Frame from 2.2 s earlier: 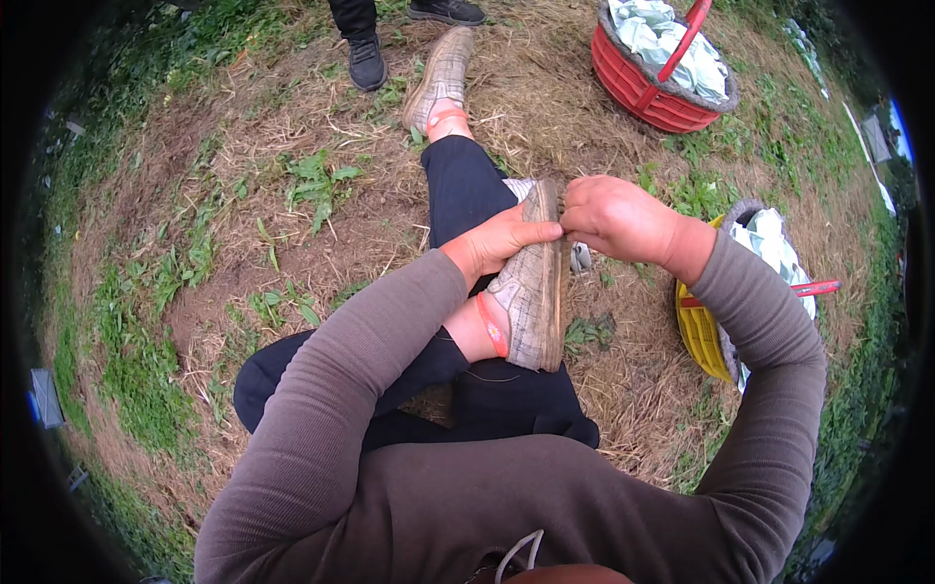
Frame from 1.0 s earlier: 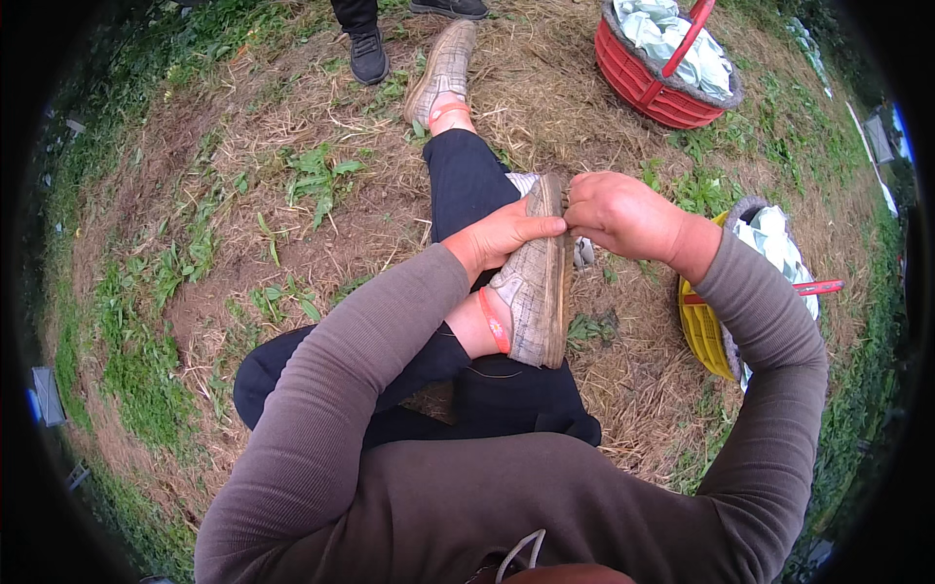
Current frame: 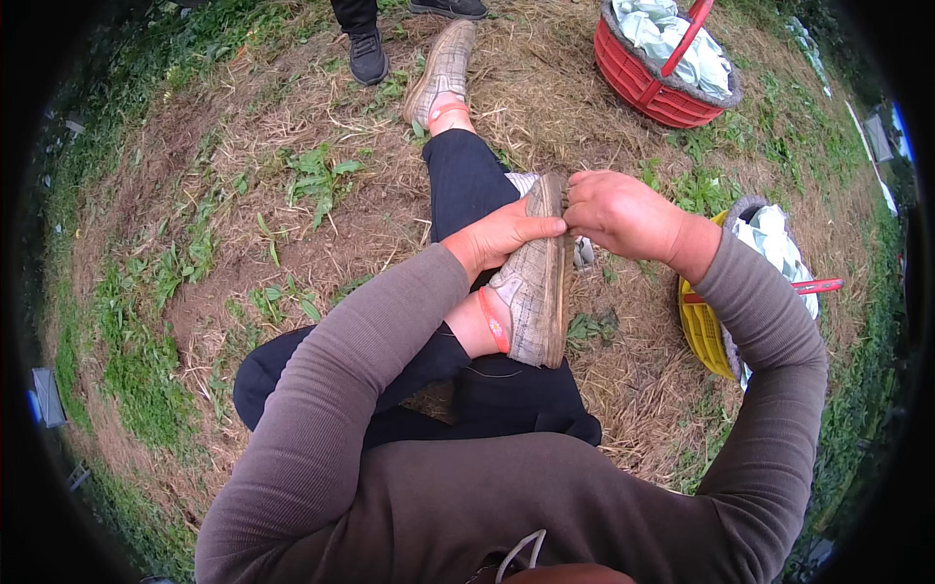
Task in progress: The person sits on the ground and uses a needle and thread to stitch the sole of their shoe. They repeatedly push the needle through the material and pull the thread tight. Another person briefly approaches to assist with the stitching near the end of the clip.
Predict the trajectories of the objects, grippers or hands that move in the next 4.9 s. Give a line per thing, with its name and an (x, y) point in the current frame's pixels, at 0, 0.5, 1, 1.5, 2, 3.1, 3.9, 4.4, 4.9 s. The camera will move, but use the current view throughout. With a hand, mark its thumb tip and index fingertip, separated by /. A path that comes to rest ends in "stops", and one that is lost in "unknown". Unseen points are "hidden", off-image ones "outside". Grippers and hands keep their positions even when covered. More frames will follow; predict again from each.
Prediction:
left hand: (567, 223)/(574, 196) (567, 225)/(573, 194) (568, 224)/(577, 195) (567, 225)/(575, 196) (562, 220)/(575, 201) (568, 208)/(580, 192) (572, 201)/(583, 185) (552, 210)/(564, 198) (545, 210)/(558, 199)
right hand: (582, 237)/(581, 226) (582, 236)/(583, 228) (584, 238)/(585, 229) (582, 236)/(582, 228) (571, 233)/(573, 225) (576, 217)/(574, 206) (580, 208)/(579, 201) (563, 224)/(559, 214) (559, 227)/(558, 218)

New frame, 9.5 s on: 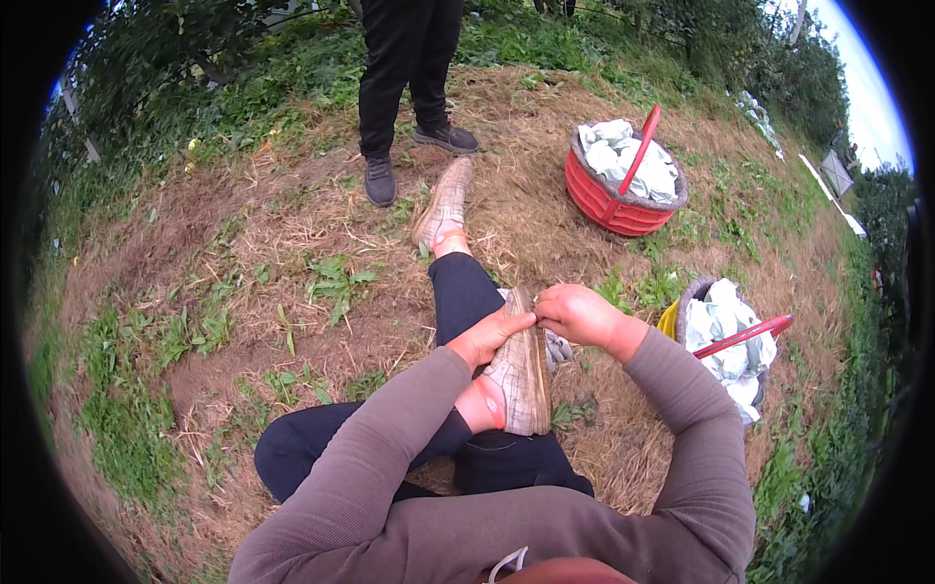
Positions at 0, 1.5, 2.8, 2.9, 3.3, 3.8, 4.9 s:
right hand: (544, 325)/(545, 320) (533, 524)/(527, 518) (526, 531)/(525, 527) (533, 536)/(531, 531) (528, 545)/(527, 539) (544, 356)/(541, 348) (539, 321)/(537, 313)

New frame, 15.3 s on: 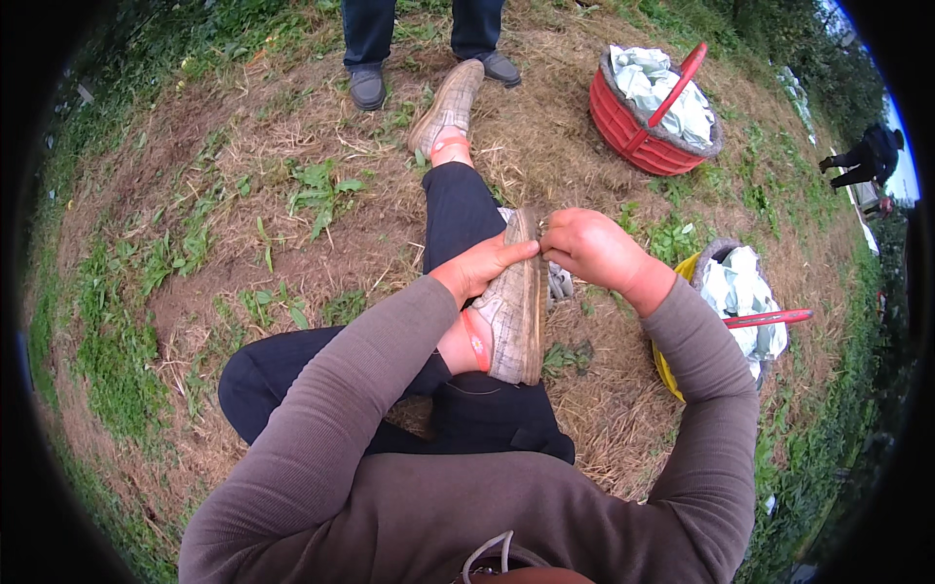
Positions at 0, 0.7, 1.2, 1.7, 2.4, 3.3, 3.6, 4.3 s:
small metal needle: (541, 247) (540, 247) (540, 247) (540, 249) (631, 265) hidden hidden hidden
right hand: (552, 256)/(554, 252) (548, 261)/(549, 255) (549, 263)/(550, 256) (550, 261)/(553, 255) (637, 273)/(638, 264) (511, 359)/(548, 316) (560, 288)/(568, 262) (548, 255)/(548, 250)

